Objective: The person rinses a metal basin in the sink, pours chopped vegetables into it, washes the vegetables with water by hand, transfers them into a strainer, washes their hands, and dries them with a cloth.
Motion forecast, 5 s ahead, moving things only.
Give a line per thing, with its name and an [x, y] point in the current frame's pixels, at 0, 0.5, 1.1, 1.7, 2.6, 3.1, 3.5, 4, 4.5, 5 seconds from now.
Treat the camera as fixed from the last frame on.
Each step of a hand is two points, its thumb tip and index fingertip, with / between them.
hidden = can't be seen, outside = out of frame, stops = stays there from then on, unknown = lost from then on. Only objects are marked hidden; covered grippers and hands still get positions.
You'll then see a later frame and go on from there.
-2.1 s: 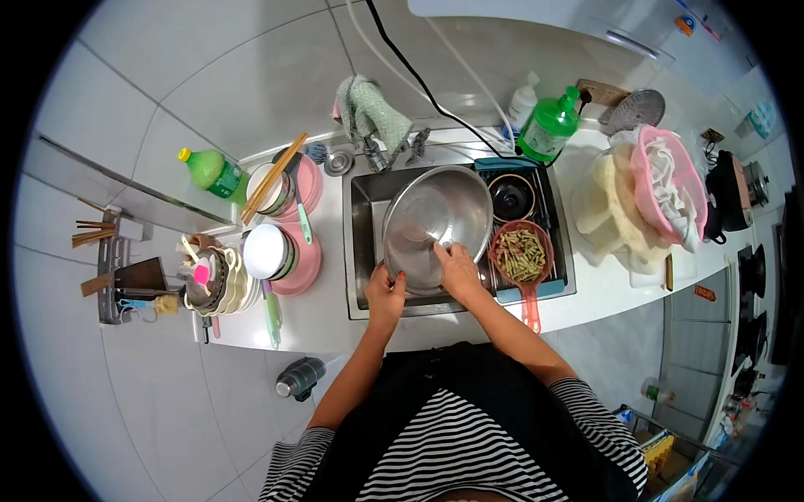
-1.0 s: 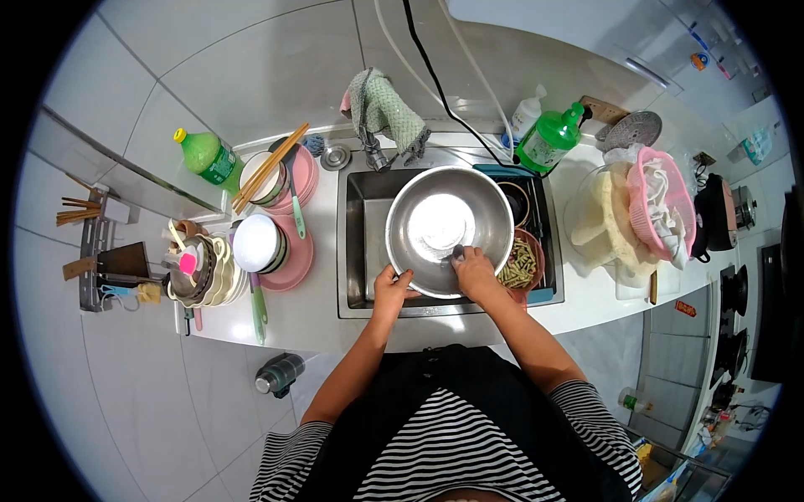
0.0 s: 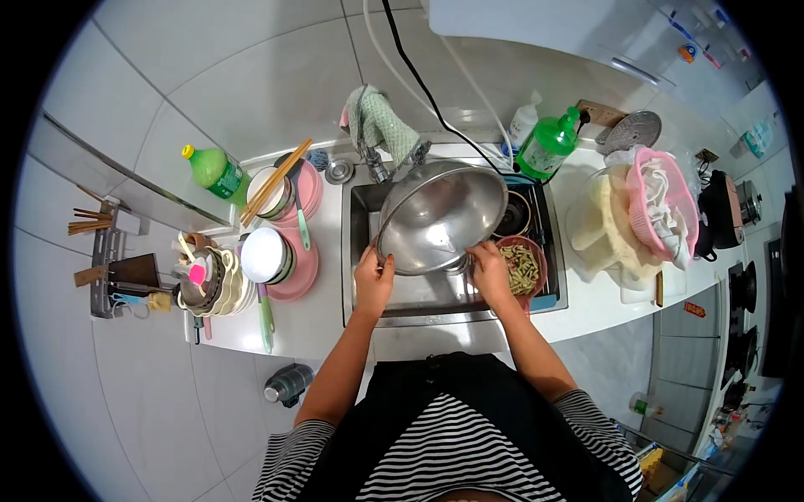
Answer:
stainless steel basin: [442, 218] [457, 211] [415, 228] [419, 254] [420, 257] [415, 256] [407, 257] [408, 258] [412, 258] [415, 256]
translucent red plastic scoop: [519, 267] [519, 267] [519, 267] [518, 267] [523, 264] [463, 239] [443, 247] [431, 239] [431, 238] [447, 231]
left hand: [391, 259]/[389, 248] [386, 249]/[379, 257] [360, 267]/[358, 271] [393, 281]/[390, 274] [397, 291]/[392, 293] [402, 292]/[399, 287] [403, 298]/[400, 293] [401, 297]/[399, 295] [404, 297]/[399, 292] [399, 278]/[398, 281]
right hand: [480, 259]/[470, 250] [479, 273]/[473, 264] [485, 295]/[483, 290] [522, 309]/[535, 304] [521, 313]/[513, 310] [479, 294]/[472, 276] [458, 297]/[456, 271] [458, 295]/[455, 266] [463, 296]/[458, 268] [473, 287]/[463, 268]

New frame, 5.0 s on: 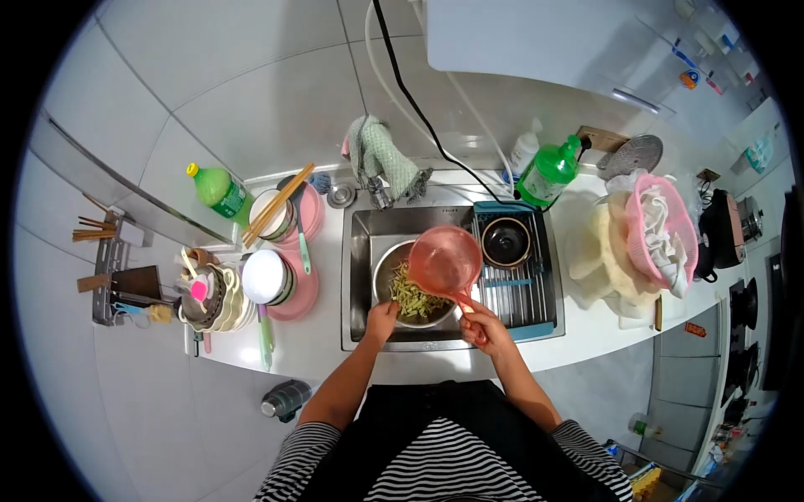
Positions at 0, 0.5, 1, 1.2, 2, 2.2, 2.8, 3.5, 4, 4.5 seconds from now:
translucent red plastic scoop: [445, 261] [436, 254] [416, 253] [418, 254] [424, 262] [432, 261] [442, 274] [437, 295] [436, 261] [425, 264]
left hand: [397, 305]/[397, 307] [402, 200]/[403, 194] [400, 209]/[400, 206] [400, 211]/[397, 209] [404, 292]/[416, 282] [406, 291]/[409, 284] [445, 313]/[436, 312] [423, 271]/[440, 265] [413, 302]/[418, 294] [430, 295]/[438, 284]
right hand: [469, 316]/[460, 298] [454, 311]/[452, 305] [441, 308]/[436, 299] [442, 307]/[437, 298] [457, 309]/[449, 297] [475, 295]/[458, 293] [504, 236]/[495, 248] [462, 212]/[465, 231] [499, 220]/[490, 238] [484, 256]/[475, 251]

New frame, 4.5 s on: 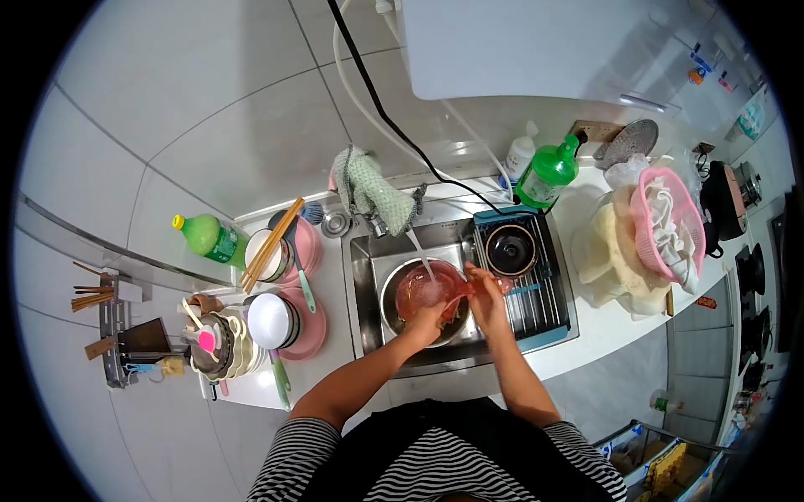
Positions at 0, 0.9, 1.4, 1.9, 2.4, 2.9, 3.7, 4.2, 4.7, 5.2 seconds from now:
translucent red plastic scoop: [432, 291] [416, 299] [421, 298] [427, 302] [426, 303] [436, 303] [434, 308] [452, 293] [435, 298] [426, 304]
left hand: [440, 319]/[447, 307] [448, 284]/[453, 288] [442, 310]/[439, 300] [436, 330]/[430, 329] [450, 319]/[447, 306] [456, 318]/[454, 326] [457, 326]/[455, 315] [456, 308]/[464, 309] [458, 310]/[464, 299] [449, 313]/[450, 310]
right hand: [491, 276]/[481, 271] [434, 356]/[434, 349] [443, 351]/[443, 346] [448, 353]/[447, 348] [444, 356]/[446, 354] [452, 354]/[453, 350] [452, 361]/[452, 356] [472, 351]/[475, 340] [457, 352]/[454, 347] [450, 357]/[449, 354]

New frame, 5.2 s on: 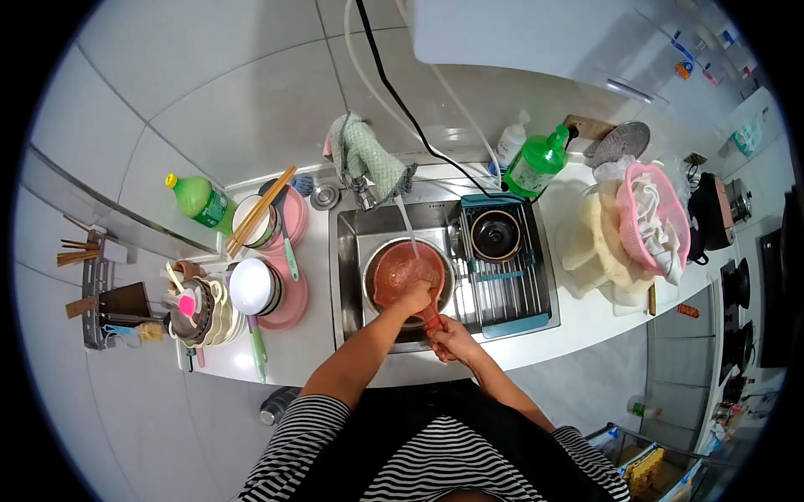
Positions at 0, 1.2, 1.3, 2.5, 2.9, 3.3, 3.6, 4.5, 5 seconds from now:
translucent red plastic scoop: [410, 276] [426, 277] [427, 276] [421, 275] [420, 275] [416, 274] stops
left hand: [431, 292]/[432, 290] [436, 273]/[442, 273] [436, 273]/[442, 274] [419, 259]/[432, 258] [414, 257]/[418, 260] [419, 259]/[423, 256] [427, 272]/[432, 271] [429, 276]/[413, 268] [425, 286]/[424, 288]
right hand: [430, 331]/[430, 329] [438, 332]/[439, 328] [442, 332]/[443, 327] [442, 336]/[439, 308] [449, 335]/[440, 318] [443, 333]/[433, 315] [445, 336]/[436, 319] [437, 338]/[429, 322] [437, 338]/[430, 317]

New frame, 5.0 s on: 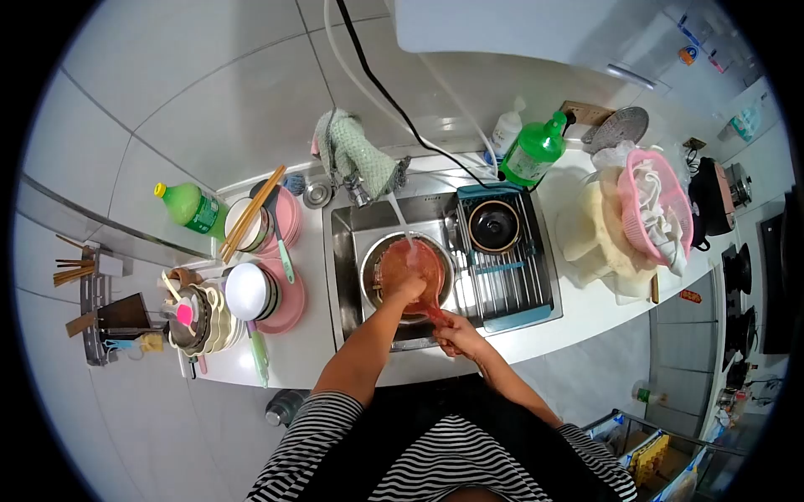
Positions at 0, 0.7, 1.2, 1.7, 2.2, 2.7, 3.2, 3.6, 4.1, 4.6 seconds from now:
left hand: [424, 281]/[422, 284] [416, 260]/[424, 262] [405, 239]/[397, 235] [391, 236]/[402, 242] [408, 254]/[395, 238] [410, 253]/[407, 253] [395, 226]/[399, 232] [410, 244]/[406, 248] [430, 274]/[428, 258] [428, 260]/[430, 240]
right hand: [437, 336]/[429, 315] [441, 314]/[440, 297] [445, 312]/[441, 298] [462, 304]/[455, 288] [442, 301]/[438, 290] [446, 291]/[438, 289] [466, 274]/[464, 265] [444, 307]/[448, 312] [430, 305]/[427, 307] [434, 288]/[435, 298]

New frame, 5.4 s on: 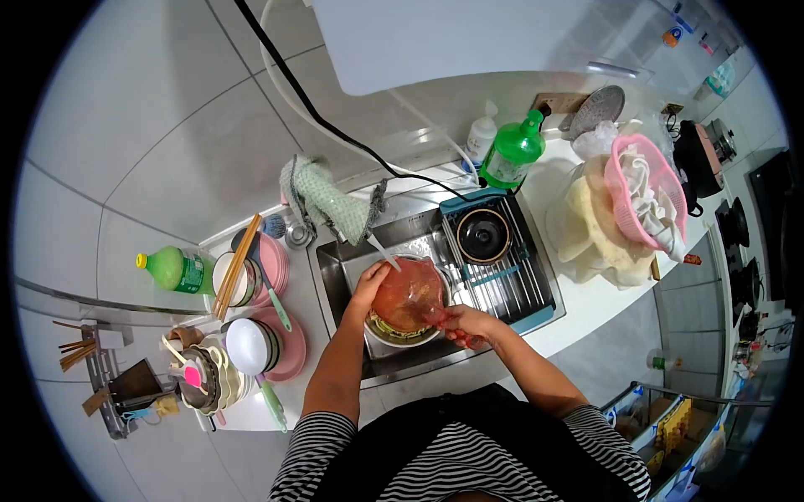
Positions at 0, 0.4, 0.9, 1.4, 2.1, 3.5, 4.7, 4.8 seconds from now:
translucent red plastic scoop: [407, 295] [404, 297] [397, 271] [398, 283] [416, 299] [418, 315] [512, 293] [511, 291]
left hand: [387, 265]/[396, 261] [369, 277]/[381, 273] [373, 286]/[383, 271] [367, 280]/[383, 268] [387, 266]/[386, 269] [368, 319]/[374, 317] [391, 329]/[396, 329] [390, 331]/[395, 331]
right hand: [441, 325]/[438, 326] [435, 329]/[434, 329] [424, 319]/[424, 311] [433, 327]/[433, 318] [445, 335]/[438, 331] [457, 336]/[459, 329] [530, 336]/[540, 323] [527, 336]/[539, 322]

